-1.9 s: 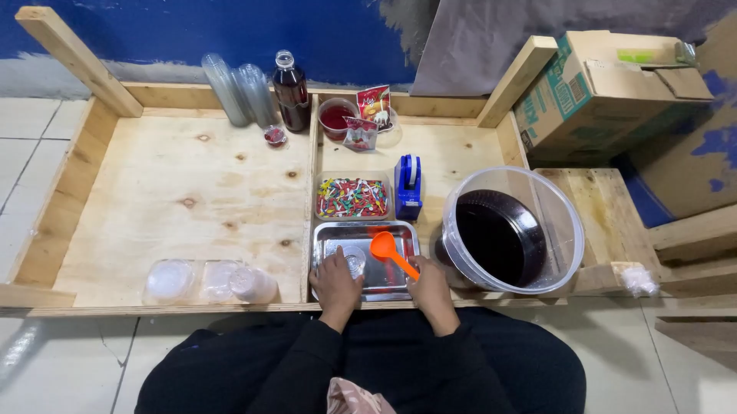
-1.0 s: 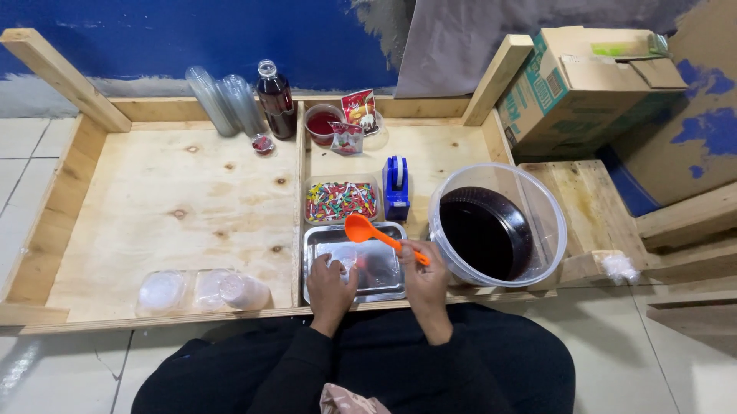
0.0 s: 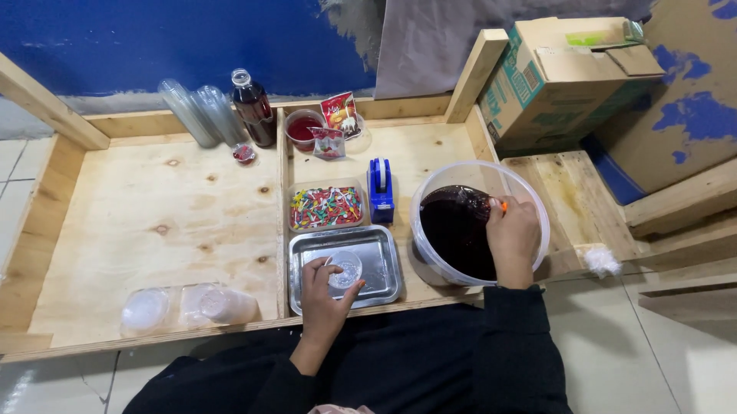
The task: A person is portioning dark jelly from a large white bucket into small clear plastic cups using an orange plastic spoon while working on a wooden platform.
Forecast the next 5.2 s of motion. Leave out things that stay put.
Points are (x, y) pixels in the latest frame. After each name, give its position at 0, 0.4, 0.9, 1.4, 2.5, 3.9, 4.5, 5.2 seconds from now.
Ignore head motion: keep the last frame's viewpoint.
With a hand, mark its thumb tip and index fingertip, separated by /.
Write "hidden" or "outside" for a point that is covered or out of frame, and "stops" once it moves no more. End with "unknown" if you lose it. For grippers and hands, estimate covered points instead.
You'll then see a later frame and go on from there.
orange plastic spoon: (497, 206) (474, 205) (452, 232) (479, 212) (471, 215) (472, 213) (452, 227) (470, 214)
left hand: (363, 283)/(339, 272) (367, 287)/(344, 273) (370, 290)/(347, 275) (370, 290)/(347, 275) (370, 293)/(349, 277) stops
right hand: (497, 202)/(501, 202) (468, 207)/(470, 208) (449, 229)/(453, 239) (479, 215)/(478, 215) (472, 218)/(472, 221) (474, 217)/(469, 217) (448, 225)/(449, 228) (467, 217)/(470, 218)

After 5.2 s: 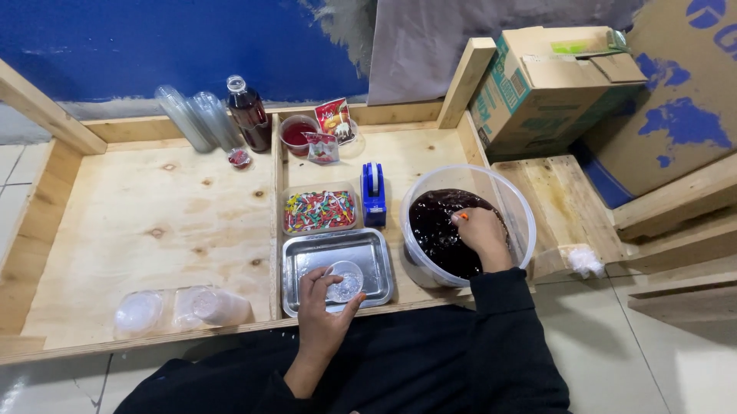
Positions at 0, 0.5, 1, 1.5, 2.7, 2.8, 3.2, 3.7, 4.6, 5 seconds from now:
orange plastic spoon: (462, 216) (444, 233) (456, 225) (478, 217) (452, 226) (436, 233) (373, 257) (455, 213) (478, 219) (457, 223)
small clear plastic cup: (343, 281) (343, 282) (341, 280) (341, 279) (343, 265) (343, 265) (335, 269) stops
left hand: (364, 297)/(341, 281) (364, 297)/(335, 274) (363, 296)/(323, 258) (361, 293)/(323, 257) (365, 275)/(329, 243) (365, 275)/(328, 244) (358, 276)/(325, 245) (356, 281)/(318, 249) stops
right hand: (458, 219)/(461, 220) (447, 221)/(441, 230) (492, 205)/(479, 213) (521, 212)/(510, 213) (528, 222)/(504, 224) (509, 229)/(483, 235) (406, 283)/(400, 273) (518, 230)/(499, 227) (526, 216)/(508, 219) (529, 226)/(510, 229)

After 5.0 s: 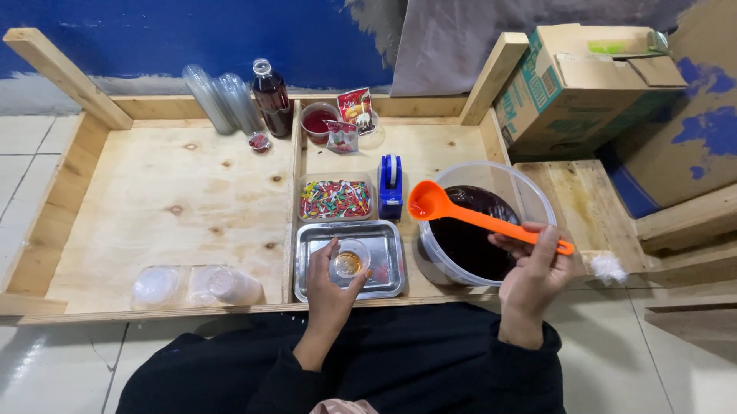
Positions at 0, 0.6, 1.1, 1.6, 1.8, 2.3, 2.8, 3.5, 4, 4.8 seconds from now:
orange plastic spoon: (480, 220) (397, 248) (496, 213) (494, 220) (508, 217) (441, 233) (399, 247) (488, 219) (505, 218) (390, 250)
right hand: (556, 228)/(536, 229) (433, 268)/(425, 262) (527, 216)/(519, 220) (526, 215)/(521, 223) (561, 222)/(542, 223) (511, 243)/(488, 243) (445, 266)/(436, 263) (505, 215)/(504, 220) (572, 228)/(555, 226) (428, 281)/(422, 272)

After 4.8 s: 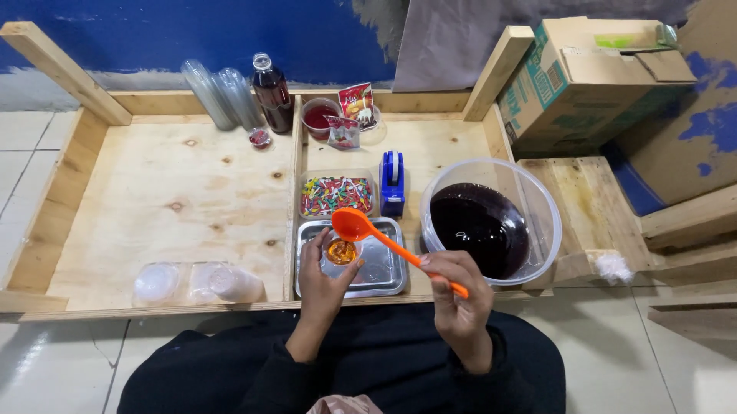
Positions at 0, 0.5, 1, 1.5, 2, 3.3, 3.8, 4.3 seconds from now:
orange plastic spoon: (391, 246) (499, 211) (493, 220) (489, 219) (394, 245) (500, 218) (453, 228) (407, 241)
small clear plastic cup: (341, 252) (351, 252) (367, 259) (354, 253) (345, 250) (365, 261) (351, 255) (346, 252)
left hand: (359, 266)/(327, 231) (373, 270)/(336, 232) (386, 277)/(355, 236) (374, 266)/(341, 230) (363, 264)/(331, 231) (383, 278)/(352, 239) (373, 269)/(339, 235) (364, 267)/(333, 234)
right hand: (430, 277)/(424, 268) (545, 223)/(529, 221) (519, 215)/(514, 222) (569, 229)/(557, 231) (430, 278)/(426, 269) (552, 221)/(535, 221) (524, 239)/(500, 241) (445, 268)/(442, 259)

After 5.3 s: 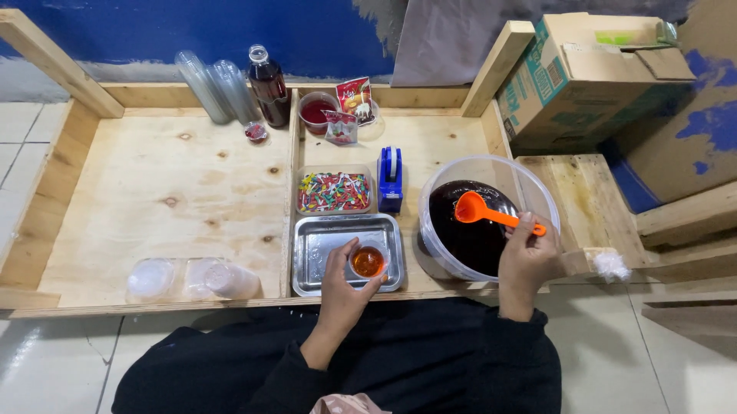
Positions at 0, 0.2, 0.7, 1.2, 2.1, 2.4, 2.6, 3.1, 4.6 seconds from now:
orange plastic spoon: (495, 216) (512, 215) (445, 234) (414, 240) (490, 215) (508, 218) (512, 219) (441, 237) (490, 220)
small clear plastic cup: (367, 260) (364, 257) (354, 252) (351, 253) (363, 257) (361, 256) (362, 255) (355, 252) (369, 259)
left hand: (386, 278)/(356, 239) (382, 274)/(352, 237) (376, 268)/(344, 232) (373, 265)/(339, 230) (382, 274)/(352, 237) (382, 273)/(350, 236) (379, 272)/(350, 236) (376, 267)/(343, 231) (387, 276)/(358, 238)
right hand: (526, 212)/(520, 217) (568, 222)/(555, 221) (509, 237)/(490, 241) (473, 242)/(456, 247) (521, 210)/(514, 214) (568, 220)/(551, 220) (581, 226)/(564, 226) (507, 243)/(491, 248) (521, 217)/(514, 221)

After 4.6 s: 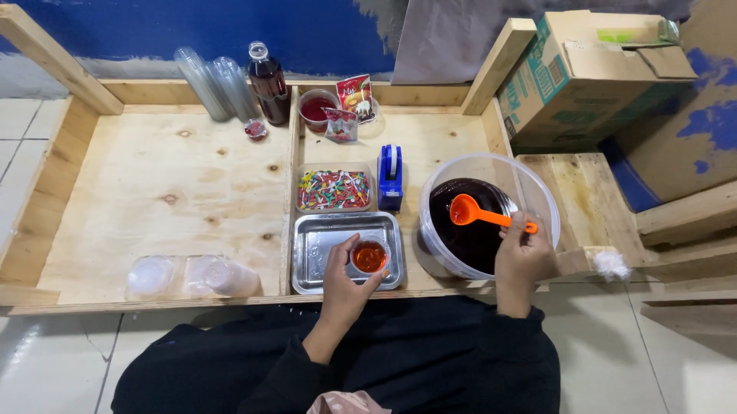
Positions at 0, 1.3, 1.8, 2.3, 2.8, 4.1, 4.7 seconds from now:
orange plastic spoon: (489, 217) (374, 250) (388, 240) (382, 251) (391, 257) stops
small clear plastic cup: (368, 255) (343, 248) (338, 251) stops
left hand: (387, 273)/(358, 234) (360, 261)/(330, 231) (355, 264)/(321, 233) (347, 267)/(322, 237) (348, 268)/(327, 239) (337, 269)/(321, 244) (143, 266)/(141, 265)
right hand: (520, 213)/(514, 218) (395, 296)/(395, 282) (400, 241)/(399, 242) (405, 272)/(406, 266) (362, 254)/(359, 248) (350, 244)/(354, 240) (178, 246)/(175, 237)

